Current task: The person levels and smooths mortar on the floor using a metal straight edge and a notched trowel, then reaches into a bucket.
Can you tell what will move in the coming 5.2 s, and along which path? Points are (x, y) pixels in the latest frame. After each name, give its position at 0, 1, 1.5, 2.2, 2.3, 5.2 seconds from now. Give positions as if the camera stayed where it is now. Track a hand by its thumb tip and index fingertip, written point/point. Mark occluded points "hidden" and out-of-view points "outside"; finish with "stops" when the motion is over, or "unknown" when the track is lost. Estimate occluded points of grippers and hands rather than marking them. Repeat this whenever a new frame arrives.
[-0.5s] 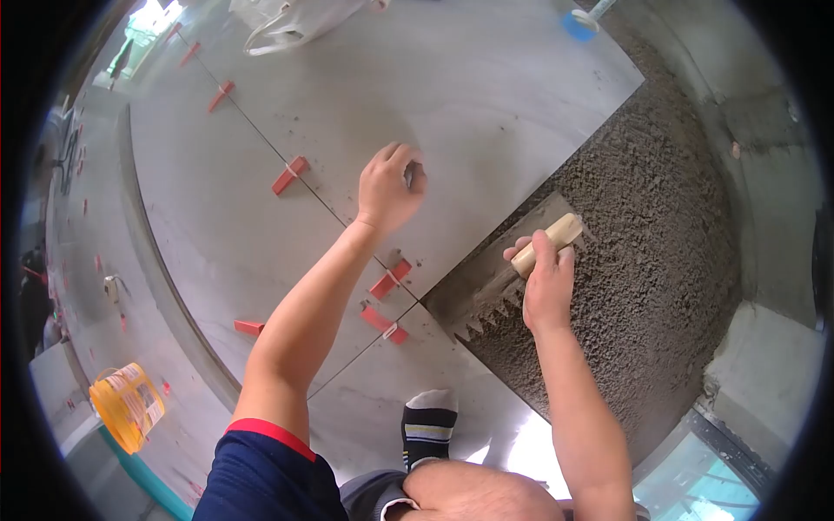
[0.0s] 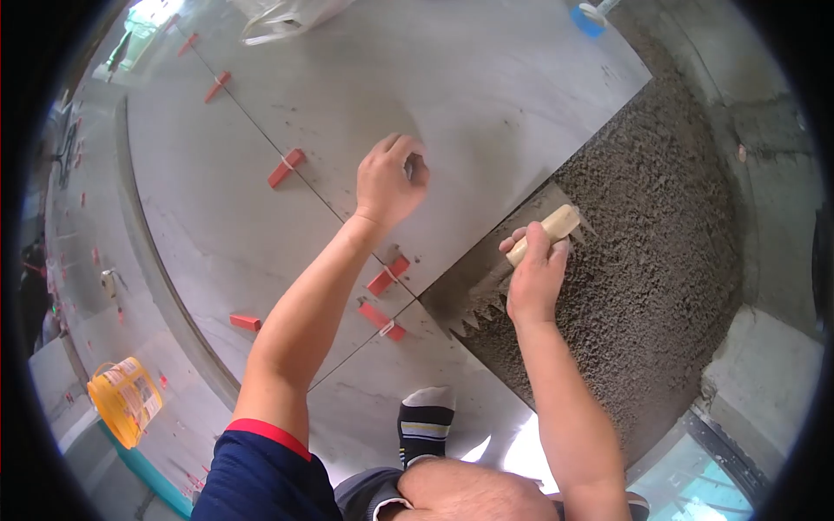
notched trowel with wooden handle: (502, 263) (651, 125) (642, 120) (630, 134) (618, 143) hidden
left hand: (416, 162)/(419, 154) (536, 63)/(526, 40) unknown
right hand: (536, 224)/(530, 232) (681, 88)/(674, 94) (672, 77)/(667, 86) (655, 80)/(651, 89) (647, 89)/(642, 97) unknown

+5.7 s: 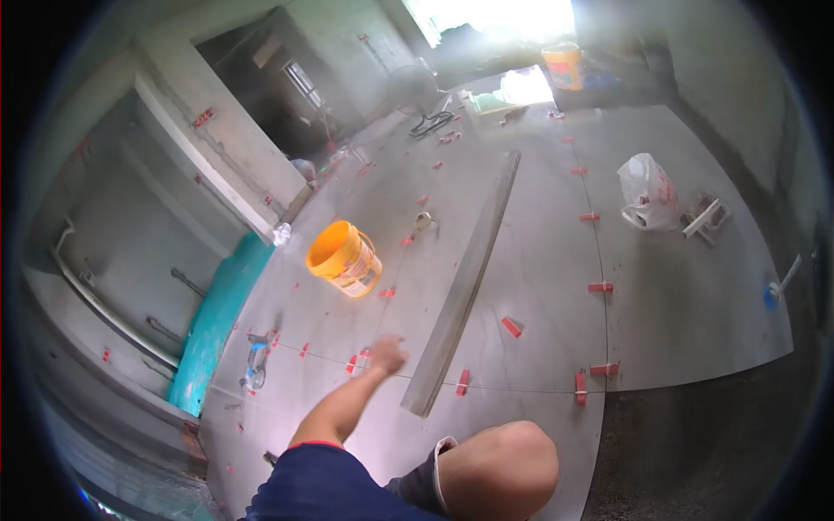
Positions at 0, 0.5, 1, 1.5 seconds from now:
orange plastic bucket: (344, 258) (357, 250) (371, 242) (534, 243)

